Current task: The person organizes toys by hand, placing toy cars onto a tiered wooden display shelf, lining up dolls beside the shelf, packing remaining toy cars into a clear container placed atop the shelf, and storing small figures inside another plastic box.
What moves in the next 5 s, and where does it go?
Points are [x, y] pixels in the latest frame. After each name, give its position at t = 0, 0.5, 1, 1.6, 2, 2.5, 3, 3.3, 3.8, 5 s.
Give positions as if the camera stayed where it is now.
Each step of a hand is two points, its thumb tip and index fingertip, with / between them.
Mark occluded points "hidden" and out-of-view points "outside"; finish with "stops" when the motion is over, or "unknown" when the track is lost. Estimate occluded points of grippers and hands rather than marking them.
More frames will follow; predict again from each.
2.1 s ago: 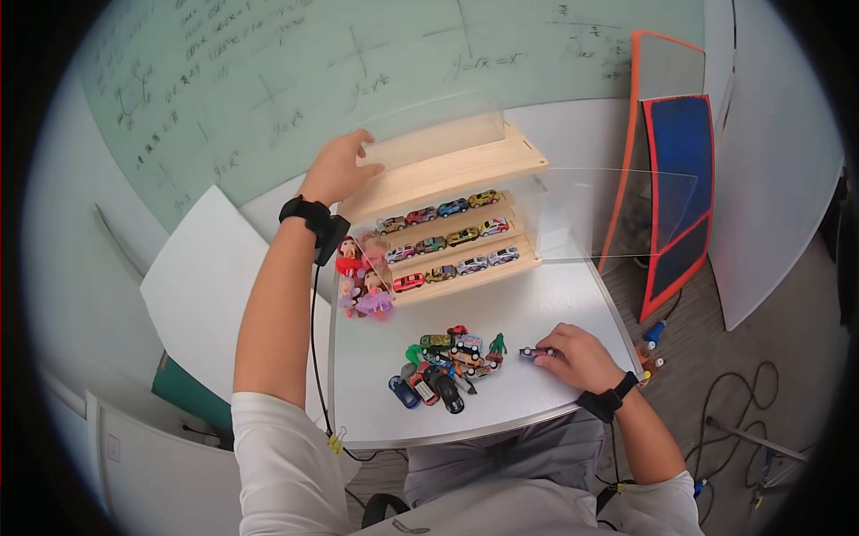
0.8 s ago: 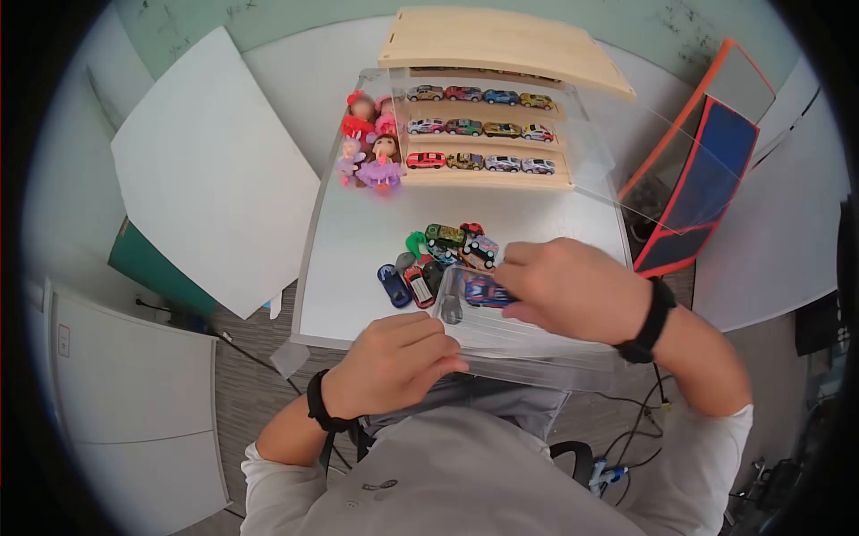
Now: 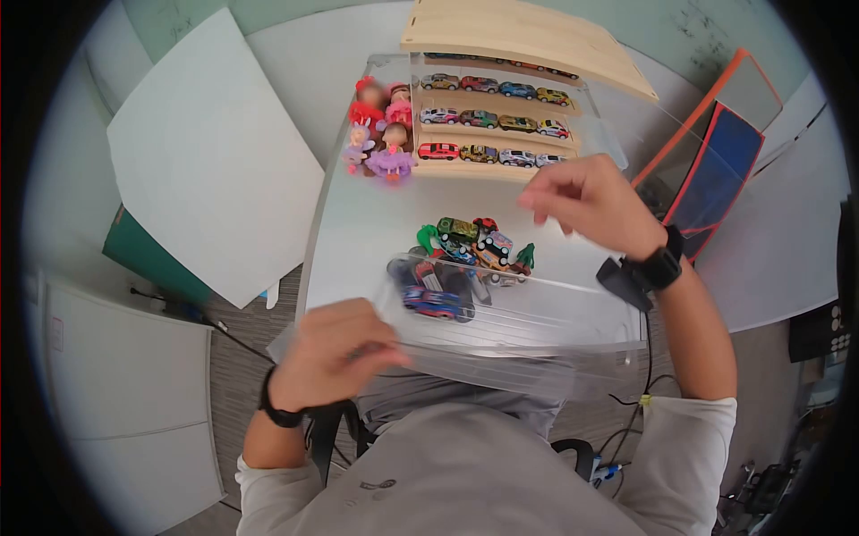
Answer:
long clear plastic bin: [510, 322] [404, 241] [449, 296] [490, 319] [409, 316] [434, 342] [449, 335] [491, 360] [487, 361] [427, 254]
green camouflage toy car: [458, 229] [460, 228] [482, 168] [462, 297] [423, 311] stops
teal toy car with striped roof: [458, 248] [458, 248] [458, 248] [458, 248] [458, 248] [458, 248] [475, 202] [436, 344] [403, 333] [435, 303]
black toy car: [456, 285] [456, 285] [456, 285] [456, 285] [456, 285] [456, 285] [456, 285] hidden hidden [593, 305]
left hand: [406, 367]/[389, 352] [304, 299]/[290, 293] [345, 322]/[332, 312] [396, 343]/[383, 328] [301, 344]/[284, 329] [322, 351]/[310, 339] [346, 357]/[333, 343] [384, 366]/[374, 348] [392, 364]/[383, 345] [332, 296]/[319, 288]
right hand: [526, 207]/[529, 209] [471, 230]/[462, 207] [516, 168]/[508, 150] [493, 293]/[494, 287] [511, 242]/[507, 225] [497, 260]/[493, 224] [495, 199]/[482, 185] [449, 319]/[433, 311] [438, 353]/[431, 322] [608, 332]/[597, 288]

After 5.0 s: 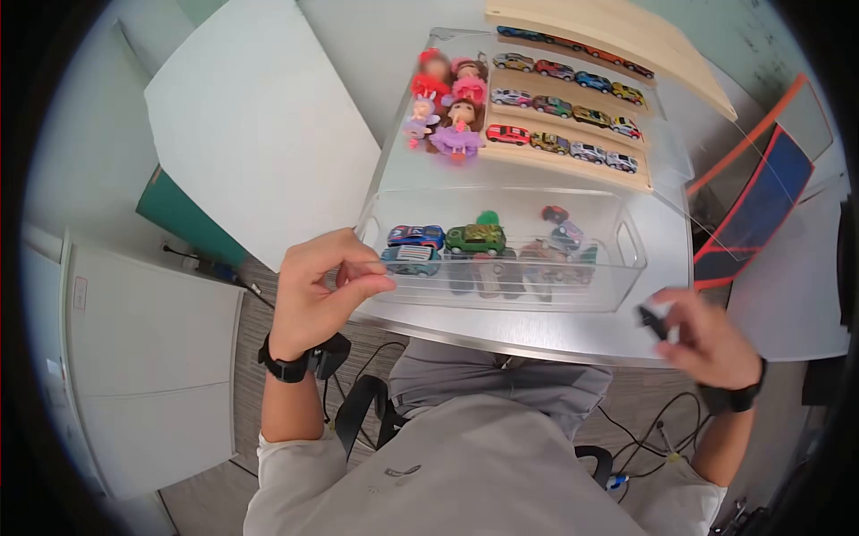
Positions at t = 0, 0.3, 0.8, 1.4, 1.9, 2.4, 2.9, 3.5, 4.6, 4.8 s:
long clear plastic bin: [499, 249] [544, 282] [576, 323] [578, 324] [534, 326] [424, 347] [495, 326] [515, 352] [476, 333] [511, 339]
black toy car: [652, 322] [657, 244] [551, 270] [419, 340] stops
red toy car with striped roof: hidden hidden hidden hidden hidden [487, 278] [533, 231] [481, 343] [473, 326] [473, 326]
dark blue toy car: [459, 264] [459, 264] [459, 264] [459, 264] [459, 264] [459, 264] [459, 264] [459, 264] [525, 252] [517, 360]
left hand: [390, 284]/[377, 274] [443, 309]/[437, 297] [483, 335]/[466, 320] [491, 335]/[470, 320] [441, 338]/[419, 323] [300, 358]/[285, 342] [385, 345]/[364, 332] [415, 361]/[392, 339] [371, 353]/[354, 342] [415, 349]/[394, 337]
right hand: [662, 352]/[659, 306] [660, 288]/[657, 238] [574, 303]/[581, 267] [558, 332]/[547, 321] [597, 291]/[570, 292] [490, 299]/[485, 269] [570, 245]/[555, 209] [529, 366]/[523, 356] [540, 277]/[559, 250] [544, 378]/[547, 346]

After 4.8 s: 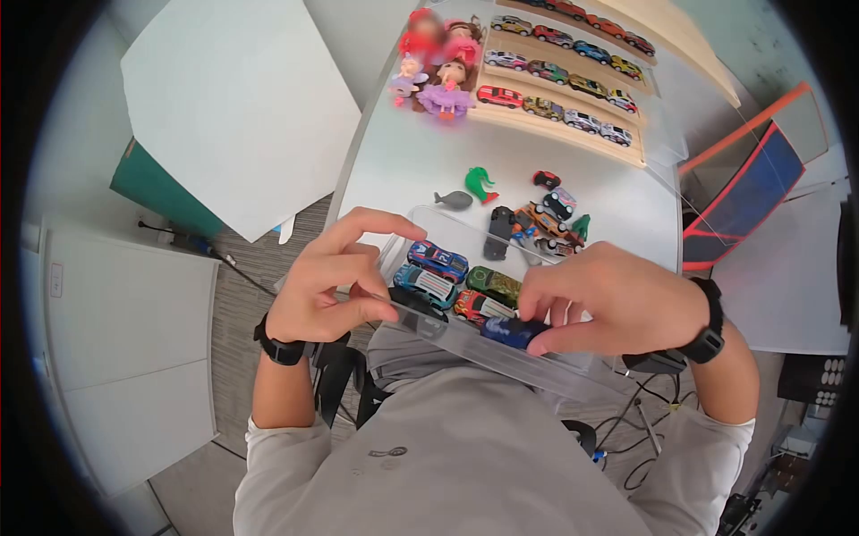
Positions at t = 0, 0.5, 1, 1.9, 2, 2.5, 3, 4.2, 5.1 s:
long clear plastic bin: [507, 308] [525, 314] [490, 312] [486, 290] [488, 291] [493, 299] [471, 298] [485, 290] [490, 292]
dark blue toy car: [514, 332] [502, 348] [479, 312] stops
bright blue toy sports car: [498, 233] [498, 233] [498, 233] [534, 300] [528, 296] [526, 296] [542, 273] stops
orange toy car: [545, 220] [545, 220] [545, 220] [545, 220] [545, 220] [545, 220] [545, 220] [532, 320] [517, 303]
left hand: [401, 319]/[378, 306] [426, 329]/[394, 306] [388, 330]/[363, 316] [386, 304]/[365, 299] [387, 307]/[367, 303] [386, 315]/[364, 310] [355, 310]/[338, 303] [374, 307]/[355, 298] [376, 308]/[359, 298]
right hand: [544, 352]/[548, 317] [536, 359]/[525, 338] [558, 277]/[551, 247] [556, 307]/[559, 290] [544, 308]/[546, 293] [536, 302]/[552, 285] [592, 200]/[595, 182] [547, 327]/[538, 305] [526, 326]/[549, 293]

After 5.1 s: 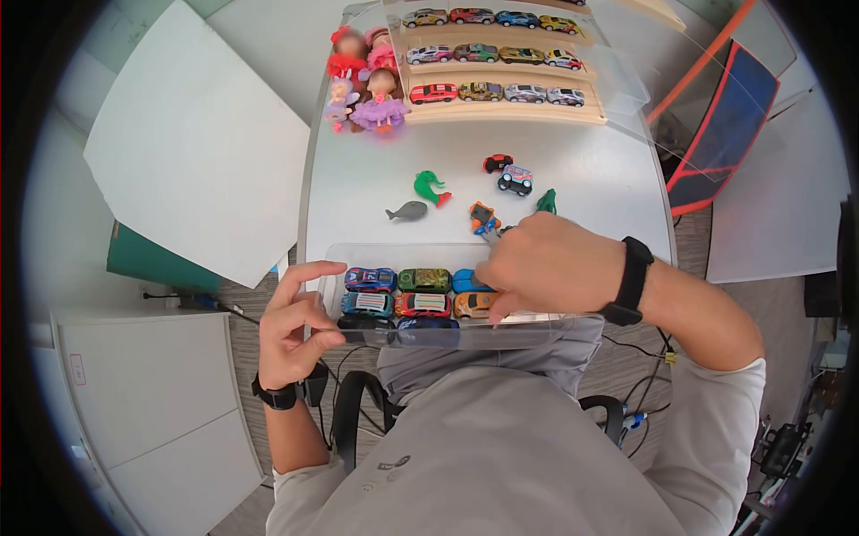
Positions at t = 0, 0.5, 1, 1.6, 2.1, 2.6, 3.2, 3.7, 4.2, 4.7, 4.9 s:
long clear plastic bin: [456, 297] [437, 300] [421, 299] [451, 290] [457, 289] [454, 286] [436, 288] [445, 286] [443, 291] stops
silver toy car: [525, 230] [525, 230] [525, 211] [519, 312] [526, 325] [489, 323] stops
small pink and blue toy van: [515, 180] [515, 180] [515, 180] [515, 180] [515, 180] [515, 180] [524, 175] [529, 254] [514, 282] [516, 264] [517, 266]
left hand: [348, 338]/[333, 331] [314, 339]/[307, 332] [310, 347]/[301, 340] [348, 328]/[332, 327] [351, 325]/[335, 323] [352, 326]/[335, 324] [330, 335]/[317, 331] [341, 331]/[326, 328] [339, 330]/[324, 329] stops
right hand: [501, 323]/[519, 284] [562, 156]/[568, 159] [535, 234]/[524, 204] [540, 306]/[517, 292] [535, 307]/[540, 296] [523, 281]/[541, 267] [530, 186]/[535, 165] [545, 277]/[534, 243] [530, 284]/[543, 263] [531, 256]/[545, 242] [529, 151]/[524, 135]

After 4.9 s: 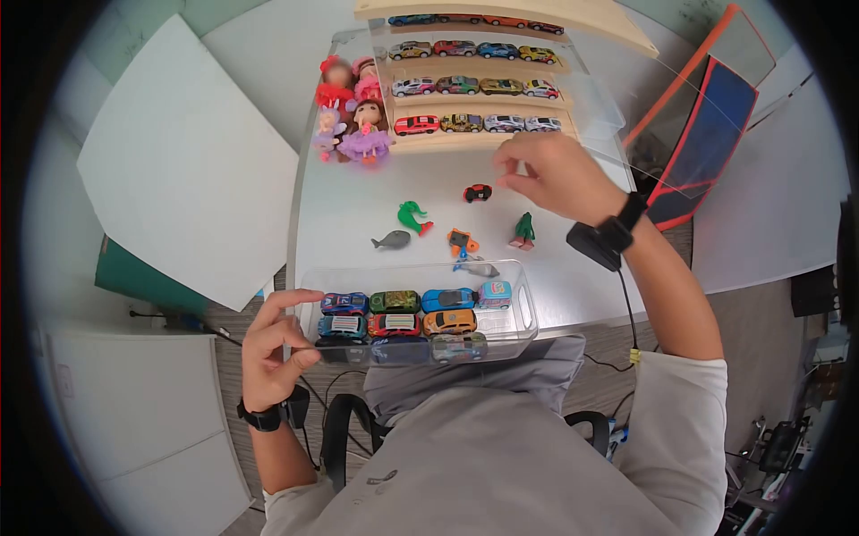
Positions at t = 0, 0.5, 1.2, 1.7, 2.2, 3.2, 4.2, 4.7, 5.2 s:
long clear plastic bin: [419, 314] [422, 311] [423, 314] [401, 326] [402, 295] outside outside stops
small red toy car: [476, 193] [496, 232] [491, 312] outside stops
curved green figure with red tip: [412, 216] [412, 216] [412, 216] [412, 216] [498, 213] [539, 205] [539, 205] [539, 205] [482, 218]
orange and blue toy figure: [462, 243] [462, 243] [462, 243] [462, 243] [462, 243] [462, 243] [462, 243] [462, 243] [545, 248]
gray toy shark: [478, 268] [478, 268] [478, 268] [509, 273] [532, 276] [554, 269] stops
left hand: [322, 354]/[307, 352] [323, 355]/[306, 353] [322, 357]/[305, 356] [307, 371]/[293, 367] [312, 349]/[295, 349] outside outside [463, 22]/outside [545, 293]/[586, 223]
right hand: [505, 180]/[501, 166] [512, 237]/[497, 220] [501, 304]/[515, 294] [453, 269]/[416, 219] [497, 253]/[489, 233] [582, 256]/[574, 230] [601, 252]/[593, 228] [578, 272]/[589, 197] [678, 175]/[700, 132]

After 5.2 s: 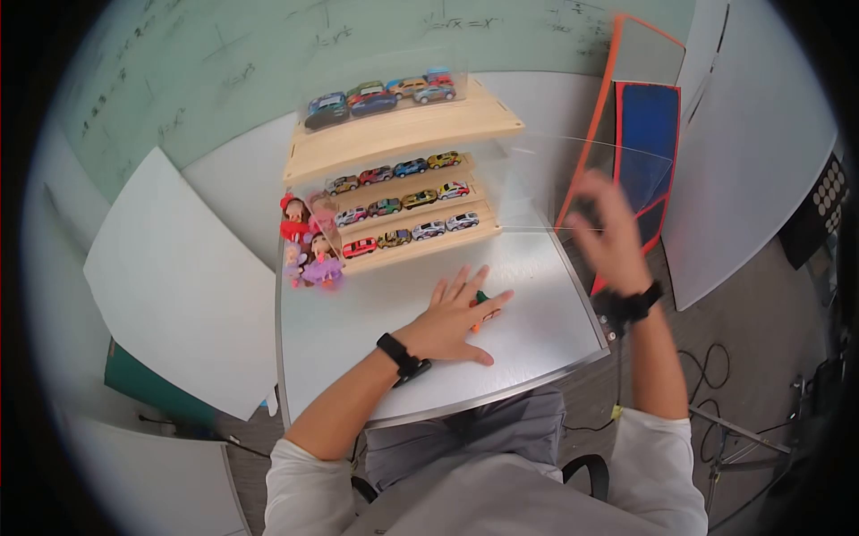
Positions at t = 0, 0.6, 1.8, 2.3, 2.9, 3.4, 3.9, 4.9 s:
curved green figure with red tip: [419, 314] [369, 337] [326, 348] [326, 348] [327, 344] [344, 326] stops
orange and blue toy figure: [476, 326] hidden [339, 372] [339, 372] hidden hidden [350, 372] hidden
dark green and brown figure: [485, 301] [392, 343] [350, 350] [350, 350] [348, 348] [361, 327] stops
gray toy shark: [484, 341] [484, 341] [484, 341] [484, 341] [338, 397] hidden hidden hidden
clear acrylic shelf door: [591, 185] [587, 217] [397, 215] [403, 207] stops
small translucent plastic box: [519, 198] [519, 198] [519, 198] [519, 198] [514, 194] [523, 210] [532, 248] [429, 361]
left hand: [487, 363]/[508, 295] [384, 384]/[400, 360] [338, 306]/[335, 275] [345, 311]/[341, 287] [362, 410]/[360, 360] [377, 382]/[377, 338] [347, 407]/[353, 359] [421, 389]/[409, 313]
right hand: [572, 225]/[580, 179] [667, 283]/[663, 260] [418, 290]/[402, 268] [389, 256]/[377, 235] [513, 219]/[501, 182] [542, 236]/[536, 197] [525, 265]/[526, 225] [451, 377]/[426, 362]

